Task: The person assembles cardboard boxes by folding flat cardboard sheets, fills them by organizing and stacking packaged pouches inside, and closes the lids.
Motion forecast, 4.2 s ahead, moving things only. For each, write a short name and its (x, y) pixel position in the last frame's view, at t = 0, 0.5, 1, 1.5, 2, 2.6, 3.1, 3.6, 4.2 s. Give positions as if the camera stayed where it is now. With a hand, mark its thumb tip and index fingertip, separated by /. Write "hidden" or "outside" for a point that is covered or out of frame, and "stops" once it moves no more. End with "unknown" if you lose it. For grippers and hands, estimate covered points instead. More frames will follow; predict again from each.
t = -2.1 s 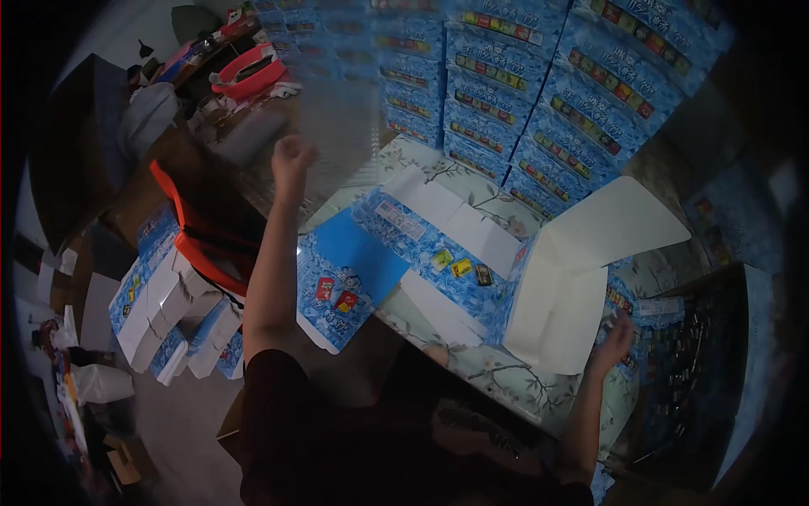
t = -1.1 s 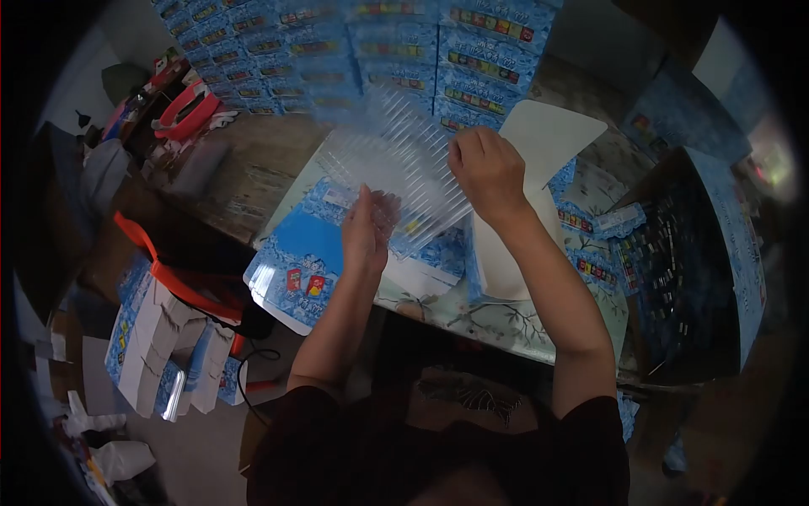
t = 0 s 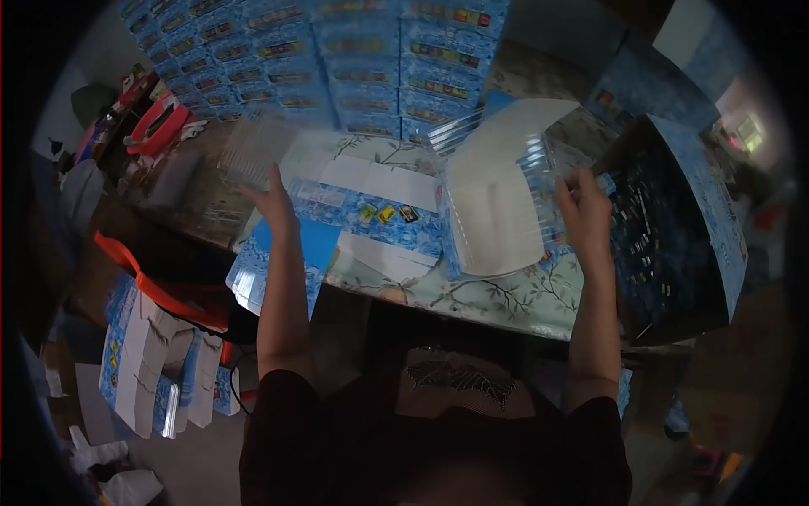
open blue and white cardboard box: (493, 218) (487, 216) (462, 201) (416, 189) stops
clear ribbed plastic tray: (499, 183) (523, 218) (498, 197) hidden hidden hidden hidden hidden hidden
stack of blue pouches: (563, 230) (563, 230) (563, 230) (563, 230) (539, 234) (549, 265) (550, 262) (553, 273) (555, 270)
left hand: (271, 165)/(249, 179) (462, 223)/(446, 187) (416, 208)/(411, 175) (519, 241)/(528, 222) (515, 270)/(520, 247) (506, 275)/(516, 252) (524, 271)/(540, 244) (523, 283)/(532, 262) (523, 280)/(534, 262)
right hand: (557, 182)/(565, 184) (572, 223)/(577, 227) (551, 193)/(551, 186) (561, 198)/(560, 189) (536, 219)/(547, 220) (572, 270)/(575, 254) (539, 272)/(543, 262) (650, 218)/(659, 213) (654, 208)/(655, 207)

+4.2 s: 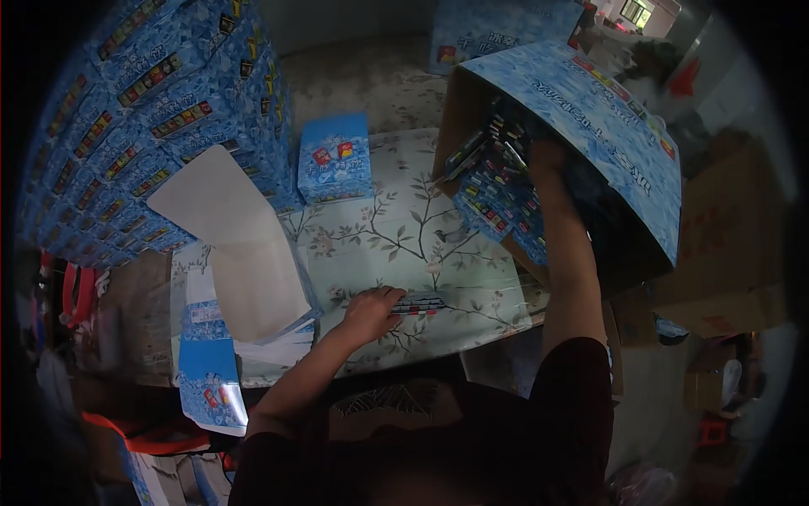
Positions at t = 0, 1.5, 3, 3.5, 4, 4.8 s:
stack of blue pouches: (416, 304) (399, 316) (390, 311) (385, 309) (238, 289) (267, 303)
left hand: (398, 317)/(402, 295) (383, 323)/(383, 287) (374, 333)/(359, 286) (368, 332)/(341, 282) (223, 319)/(226, 306) (221, 315)/(224, 304)
right hand: (537, 151)/(539, 148) (409, 284)/(414, 278) (407, 298)/(410, 288) (411, 334)/(414, 292) (259, 306)/(257, 260) (320, 246)/(323, 219)

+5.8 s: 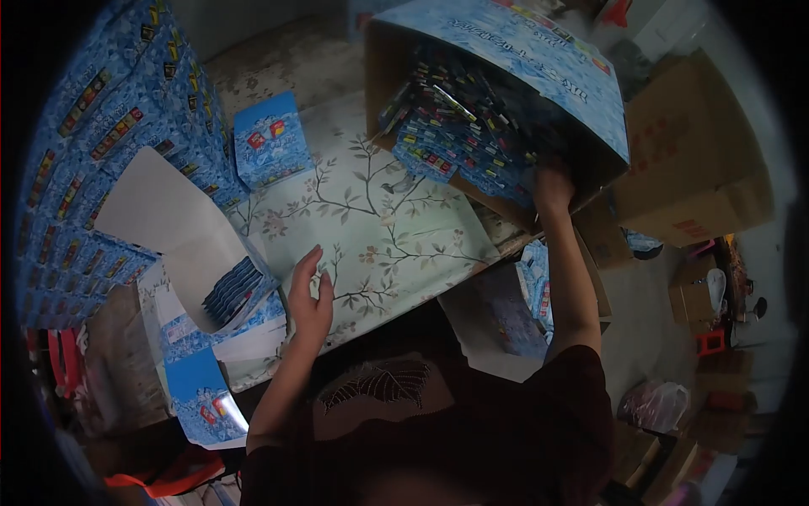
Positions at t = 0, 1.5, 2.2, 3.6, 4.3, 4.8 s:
stack of blue pouches: hidden (372, 231) (349, 249) (363, 267) (355, 263) (354, 266)
left hand: (324, 275)/(319, 252) (344, 260)/(322, 236) (334, 289)/(289, 259) (340, 305)/(336, 300) (330, 297)/(325, 293) (330, 306)/(321, 286)
right hand: (541, 168)/(544, 159) (418, 196)/(416, 200) (330, 284)/(330, 268) (375, 231)/(388, 218) (381, 207)/(383, 184) (379, 215)/(389, 192)

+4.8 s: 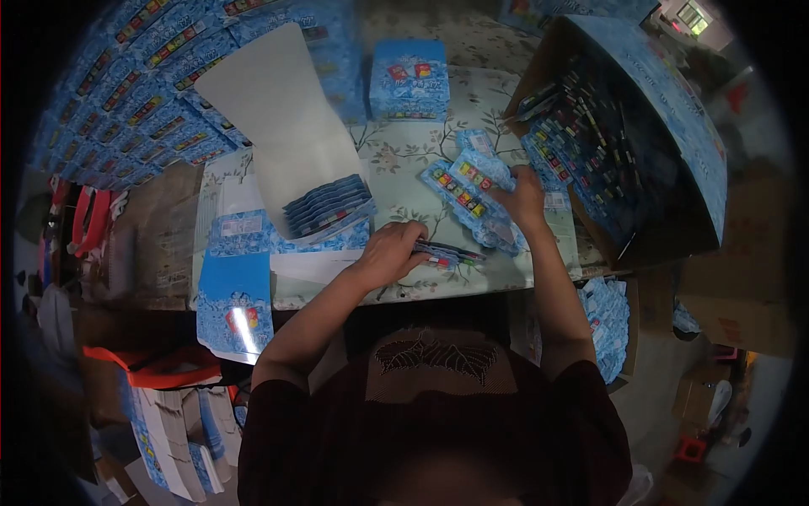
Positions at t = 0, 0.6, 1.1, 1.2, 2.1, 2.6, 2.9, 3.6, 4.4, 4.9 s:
stack of blue pouches: (460, 230) (455, 239) (458, 242) (455, 244) (450, 243) (466, 233) (462, 234) (283, 158) (322, 189) (322, 179)
left hand: (426, 259)/(426, 236) (434, 264)/(440, 217) (434, 268)/(441, 218) (438, 256)/(443, 210) (422, 279)/(429, 231) (457, 262)/(454, 193) (463, 258)/(437, 192) (272, 227)/(267, 210) (278, 219)/(274, 209) (341, 227)/(322, 198)
right hand: (496, 192)/(513, 175) (454, 183)/(466, 172) (490, 169)/(487, 158) (469, 227)/(462, 221) (465, 212)/(462, 204) (472, 267)/(478, 204) (475, 270)/(480, 211) (310, 174)/(299, 124) (283, 185)/(298, 165) (600, 197)/(603, 193)

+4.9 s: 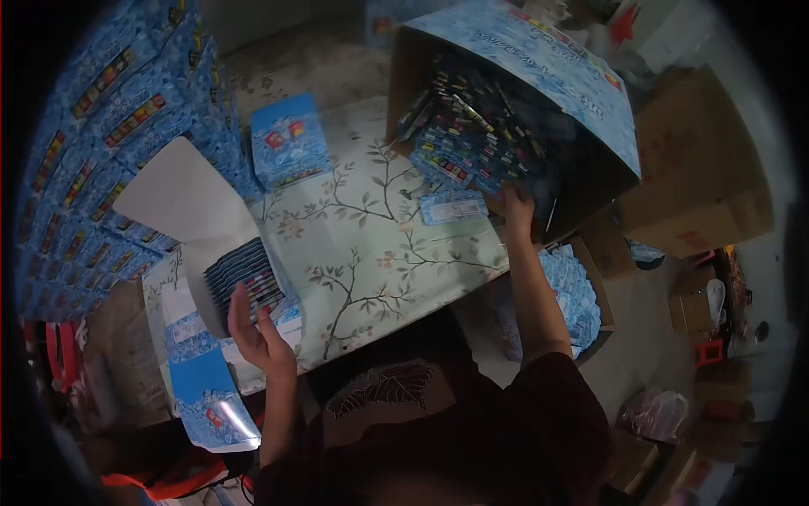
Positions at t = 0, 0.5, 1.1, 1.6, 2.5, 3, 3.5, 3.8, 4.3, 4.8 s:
stack of blue pouches: hidden hidden hidden (442, 229) (380, 241) (392, 248) (389, 260) (388, 258) (388, 265) (392, 269)
left hand: (257, 312)/(232, 292) (330, 296)/(327, 277) (360, 291)/(362, 273) (379, 253)/(372, 234) (373, 267)/(325, 213) (386, 277)/(341, 218) (383, 281)/(355, 224) (382, 279)/(349, 222) (380, 288)/(356, 234) (379, 287)/(360, 228)
right hand: (503, 182)/(506, 176) (531, 140)/(516, 142) (519, 151)/(519, 150) (453, 248)/(454, 244) (404, 265)/(399, 233) (409, 255)/(405, 234) (413, 268)/(408, 241) (422, 253)/(421, 253) (444, 235)/(435, 236) (444, 203)/(436, 207)

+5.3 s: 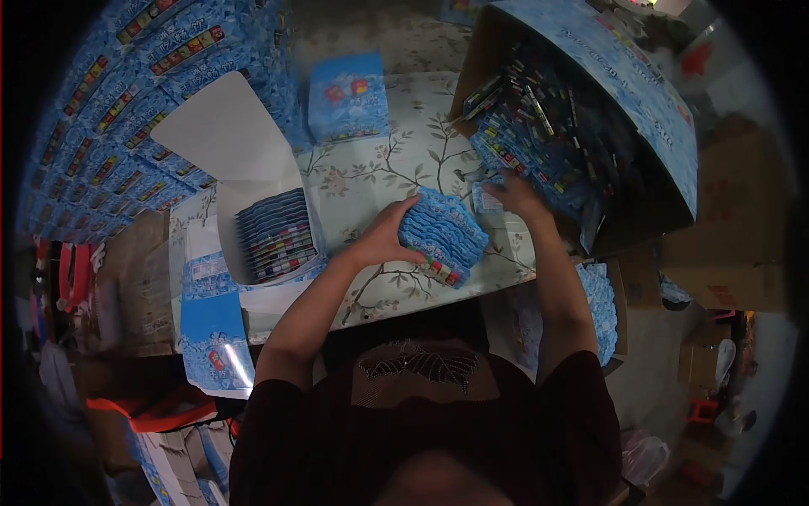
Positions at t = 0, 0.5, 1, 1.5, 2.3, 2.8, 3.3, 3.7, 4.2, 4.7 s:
open blue and white cardboard box: (269, 230) (269, 230) (269, 230) (269, 230) (269, 230) (269, 230) (264, 220) (304, 237) (357, 257) (358, 254)
stack of blue pouches: (281, 253) (281, 253) (281, 253) (281, 253) (281, 253) (281, 253) (281, 253) (317, 276) (367, 301) (366, 298)
stack of blue pouches: (272, 214) (272, 214) (272, 214) (272, 214) (272, 214) (272, 214) (272, 214) (305, 236) (356, 259) (359, 265)
stack of blue pouches: (444, 235) (438, 238) (428, 242) (423, 249) (411, 254) (333, 208) (248, 189) (287, 196) (340, 219) (360, 220)
single blue pouch: (490, 196) (465, 203) (398, 272) hidden hidden hidden hidden hidden hidden hidden
left hand: (421, 263)/(419, 194) (415, 267)/(408, 214) (407, 263)/(398, 211) (397, 282)/(388, 244) (404, 278)/(377, 233) (233, 241)/(205, 223) (224, 239)/(221, 228) (250, 250)/(249, 232) (304, 263)/(291, 237) (364, 232)/(346, 192)
right hand: (486, 183)/(498, 188) (498, 196)/(486, 187) (449, 256)/(447, 244) (429, 265)/(439, 229) (422, 281)/(431, 234) (345, 237)/(357, 185) (268, 179)/(270, 148) (346, 212)/(364, 219) (401, 239)/(419, 248) (413, 211)/(426, 222)

